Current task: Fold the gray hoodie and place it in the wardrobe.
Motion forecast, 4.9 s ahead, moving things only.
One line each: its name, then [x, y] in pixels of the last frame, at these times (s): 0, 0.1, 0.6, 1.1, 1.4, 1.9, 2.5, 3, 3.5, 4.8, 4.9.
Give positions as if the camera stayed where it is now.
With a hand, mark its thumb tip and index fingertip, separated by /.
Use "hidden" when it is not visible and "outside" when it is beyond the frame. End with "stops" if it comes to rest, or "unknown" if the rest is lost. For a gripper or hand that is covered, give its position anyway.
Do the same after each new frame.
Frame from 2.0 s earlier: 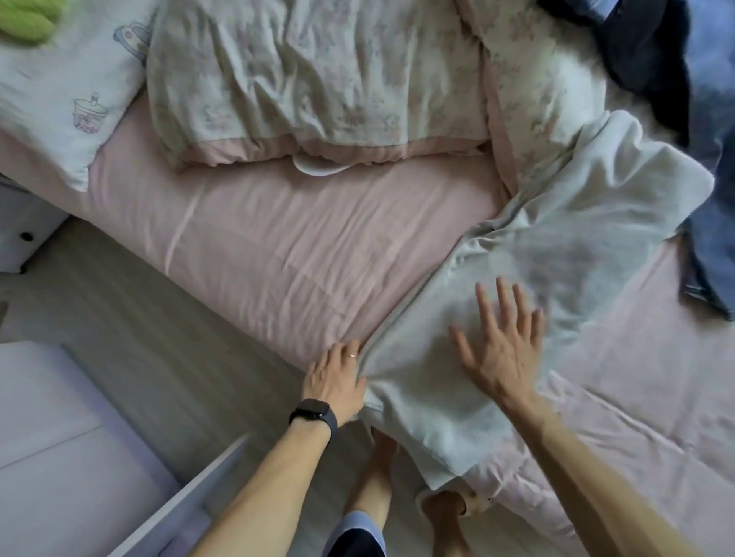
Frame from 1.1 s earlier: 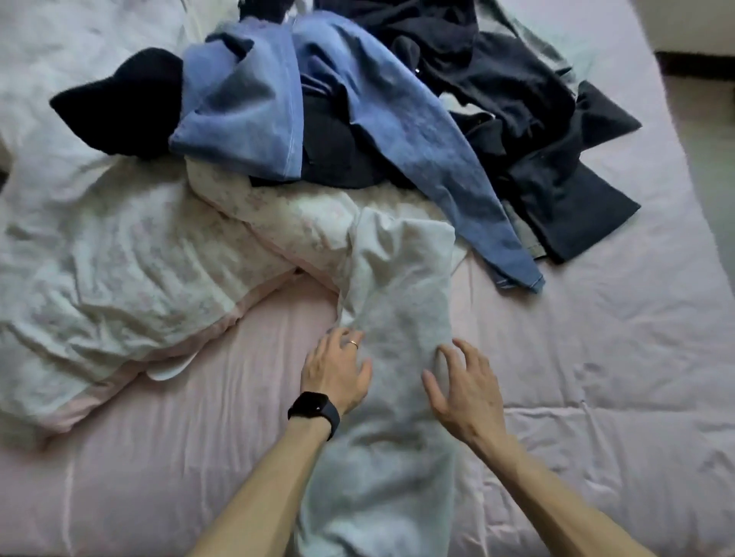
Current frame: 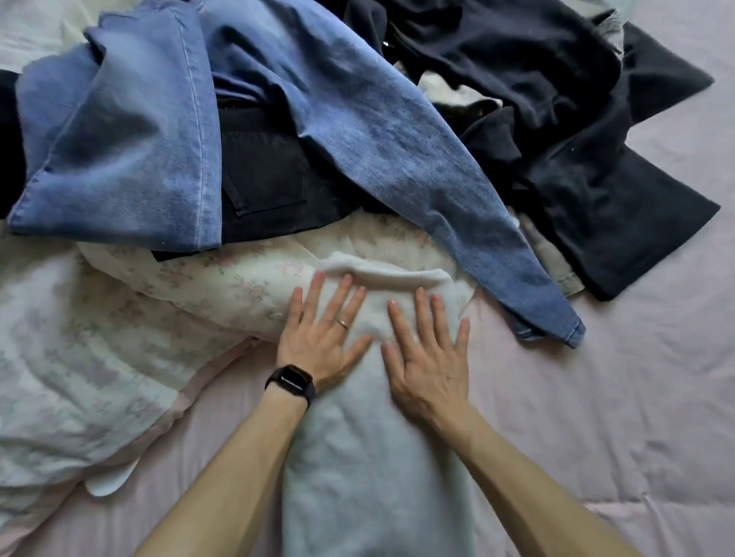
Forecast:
light gray sweat garment: [377, 425] [377, 425] [388, 460] [381, 452] [389, 457] [382, 494] [380, 508] [383, 493] [380, 530] outside outside
left hand: [367, 336]/[358, 287] [367, 329]/[357, 279] [380, 419]/[376, 367] [335, 455]/[323, 412] outside/[340, 545] outside outside outside outside outside outside/[365, 529]
right hand: [389, 344]/[398, 302] [391, 337]/[403, 294] [390, 416]/[401, 365] [376, 448]/[390, 395] outside/[402, 521] outside outside outside outside outside outside

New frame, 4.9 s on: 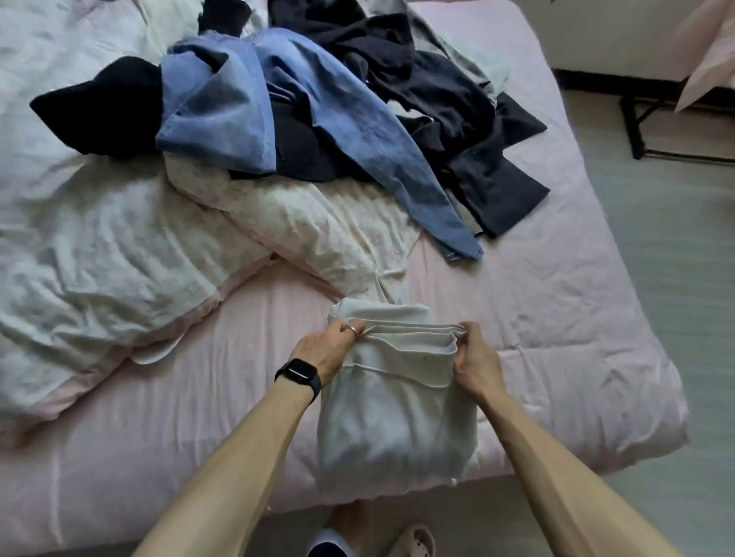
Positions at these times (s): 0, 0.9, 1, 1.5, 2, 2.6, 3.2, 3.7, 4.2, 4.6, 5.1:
light gray sweat garment: [397, 396] [393, 384] [396, 383] [399, 379] [398, 382] [388, 370] [386, 364] [395, 371] [391, 369] [390, 371] [396, 373]
left hand: [345, 339]/[362, 323] [344, 327]/[346, 320] [340, 322]/[340, 318] [349, 311]/[351, 313] [380, 336]/[372, 322] [359, 295]/[346, 298] [400, 364]/[400, 331] [392, 348]/[394, 324] [375, 370]/[372, 344] [360, 448]/[336, 406] [311, 445]/[324, 405]
right hand: [455, 346]/[455, 334] [464, 346]/[469, 346] [468, 349]/[472, 350] [452, 338]/[456, 342] [439, 347]/[440, 329] [422, 292]/[425, 304] [429, 322]/[448, 319] [473, 376]/[471, 390] [468, 391]/[471, 405] [444, 441]/[460, 435] [480, 434]/[487, 441]

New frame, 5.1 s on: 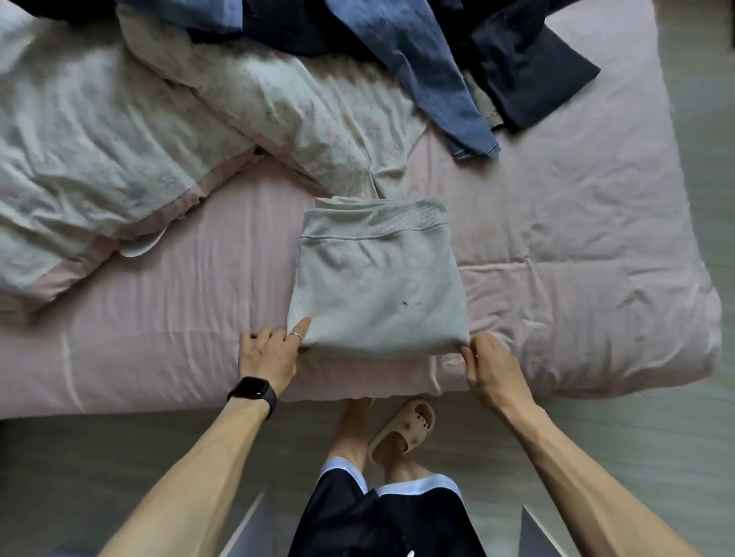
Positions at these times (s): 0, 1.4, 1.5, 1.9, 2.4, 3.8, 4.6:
light gray sweat garment: [379, 281] [378, 277] [379, 280] [375, 282] [374, 273] stops
left hand: [286, 346]/[302, 310] [330, 191]/[322, 182] [334, 196]/[328, 190] [385, 301]/[379, 264] [382, 279]/[374, 241] [374, 273]/[333, 233] [349, 279]/[343, 241]
right hand: [464, 349]/[471, 356] [445, 201]/[447, 213] [445, 205]/[448, 218] [393, 273]/[404, 246] [389, 258]/[400, 228] [381, 269]/[422, 233] [380, 270]/[399, 233]

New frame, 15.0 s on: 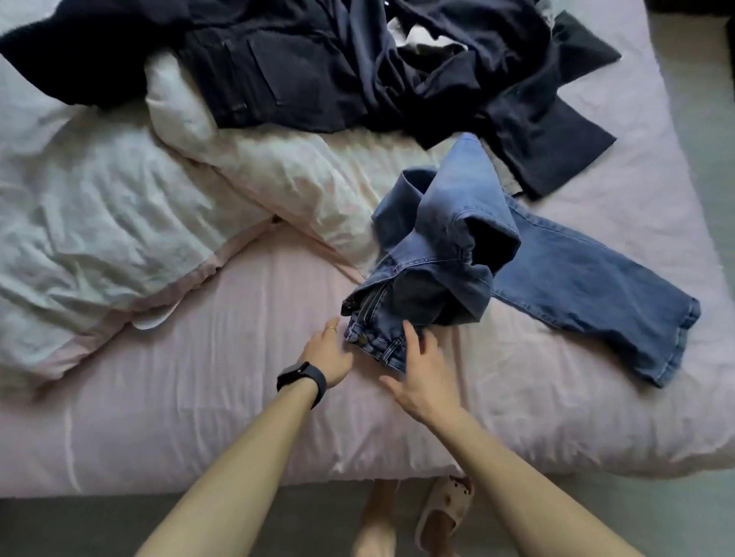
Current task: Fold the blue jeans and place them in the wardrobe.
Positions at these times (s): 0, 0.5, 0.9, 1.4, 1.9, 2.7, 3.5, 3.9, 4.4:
blue jeans: [465, 264] [466, 265] [526, 297] outside outside [712, 114] [625, 127] outside hidden
left hand: [350, 355]/[336, 319] [386, 345]/[375, 279] [688, 344]/[694, 280] unknown
right hand: [380, 375]/[409, 319] [446, 327]/[433, 300] outside unknown

